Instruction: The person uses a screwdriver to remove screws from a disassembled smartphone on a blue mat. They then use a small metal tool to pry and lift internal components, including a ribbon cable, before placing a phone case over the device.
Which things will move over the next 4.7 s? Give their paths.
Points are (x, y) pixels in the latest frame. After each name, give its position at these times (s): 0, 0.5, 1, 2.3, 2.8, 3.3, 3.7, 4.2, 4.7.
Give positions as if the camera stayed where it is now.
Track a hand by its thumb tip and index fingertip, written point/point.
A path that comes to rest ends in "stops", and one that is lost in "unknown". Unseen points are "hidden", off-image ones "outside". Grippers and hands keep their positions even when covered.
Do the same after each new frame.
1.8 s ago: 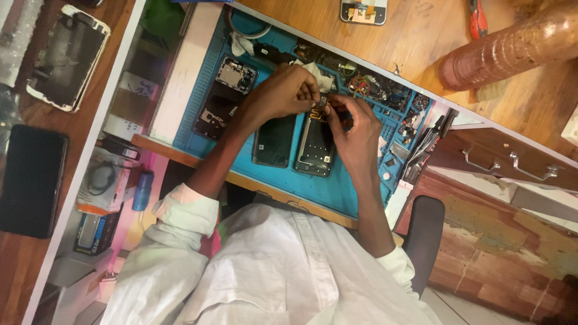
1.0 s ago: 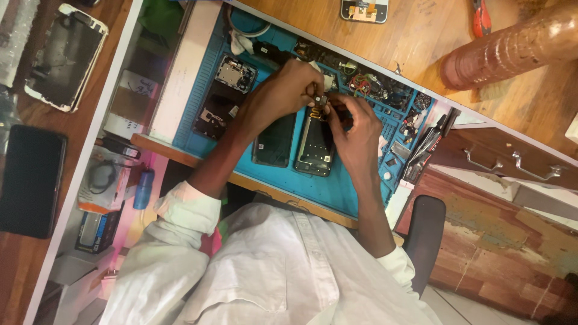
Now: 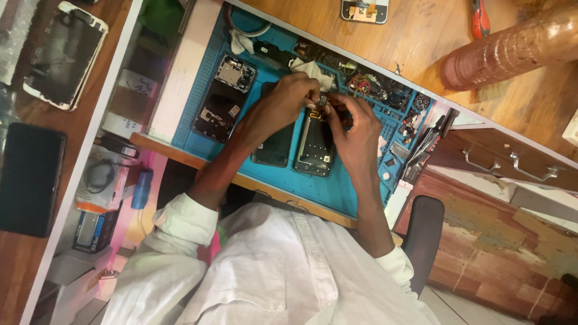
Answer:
small silver screwdriver: hidden hidden hidden (366, 121) (349, 92) stops
left hand: (308, 99)/(313, 98) (309, 96)/(315, 98) (304, 102)/(314, 101) (289, 123)/(310, 106) (291, 126)/(308, 109) stops
right hand: (330, 108)/(334, 97) (331, 108)/(334, 96) (330, 108)/(333, 97) (369, 126)/(376, 106) (341, 93)/(368, 75) (333, 87)/(362, 70) (332, 88)/(363, 71) (331, 89)/(364, 69) (331, 91)/(367, 69)

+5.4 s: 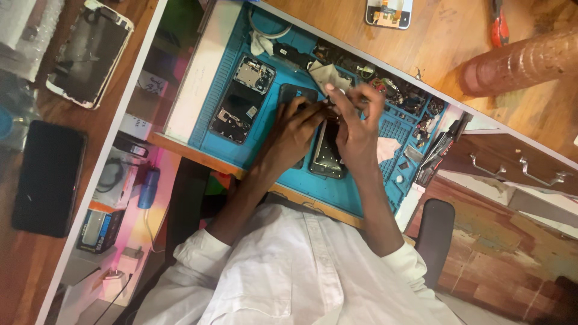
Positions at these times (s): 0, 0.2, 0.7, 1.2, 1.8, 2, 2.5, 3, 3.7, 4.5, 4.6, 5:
small silver screwdriver: (336, 102) (340, 97) (340, 97) (341, 97) (337, 98) (343, 95) (343, 96) (342, 96) (340, 95) (364, 95) (376, 110) (392, 149)
left hand: (312, 127)/(328, 111) (310, 127)/(328, 108) (312, 124)/(329, 109) (312, 125)/(328, 110) (288, 110)/(291, 99) (277, 121)/(278, 107) (296, 165)/(291, 155) (274, 143)/(274, 134) (297, 136)/(294, 122) (298, 130)/(284, 93) (299, 138)/(277, 96) (300, 147)/(285, 98)
right hand: (346, 111)/(331, 86) (343, 110)/(338, 83) (345, 109)/(333, 81) (347, 109)/(344, 80) (349, 109)/(339, 82) (342, 104)/(348, 79) (345, 104)/(350, 80) (352, 107)/(347, 81) (340, 105)/(345, 78) (350, 104)/(381, 71) (361, 118)/(389, 83) (379, 156)/(399, 126)

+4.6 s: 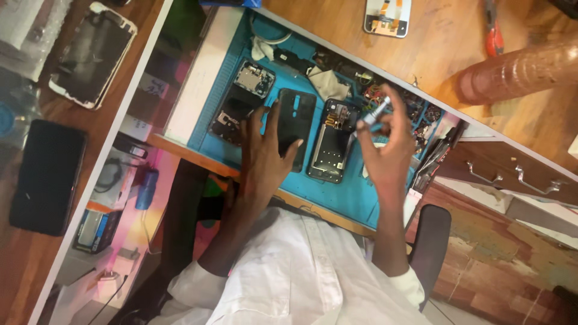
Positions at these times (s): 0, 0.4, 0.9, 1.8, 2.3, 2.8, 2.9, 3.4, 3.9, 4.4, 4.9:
small silver screwdriver: (373, 115) (390, 153) hidden hidden hidden hidden hidden hidden hidden hidden hidden
wood-pattern phone back cover with black inside: (293, 129) (296, 131) (306, 122) (333, 142) (333, 142) (332, 140) (333, 139) (333, 138) (333, 138) (337, 139) (368, 145)
left hand: (299, 142)/(277, 102) (299, 151)/(285, 103) (303, 145)/(295, 103) (322, 162)/(319, 129) (328, 178)/(326, 135) (324, 172)/(324, 130) (326, 170)/(325, 128) (327, 168)/(325, 132) (326, 170)/(324, 140) (327, 158)/(324, 132) (328, 139)/(331, 122)
right hand: (359, 123)/(386, 89) (377, 160)/(397, 131) (346, 141)/(356, 123) (348, 137)/(360, 115) (347, 137)/(359, 114) (348, 135)/(358, 115) (349, 135)/(359, 116) (349, 135)/(358, 112) (350, 137)/(355, 115) (351, 138)/(363, 118) (383, 144)/(388, 129)

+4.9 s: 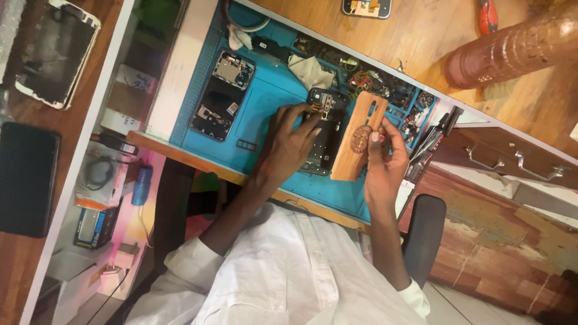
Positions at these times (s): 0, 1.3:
wood-pattern phone back cover with black inside: (359, 136) (346, 132)
right hand: (375, 135)/(380, 118) (360, 130)/(371, 116)

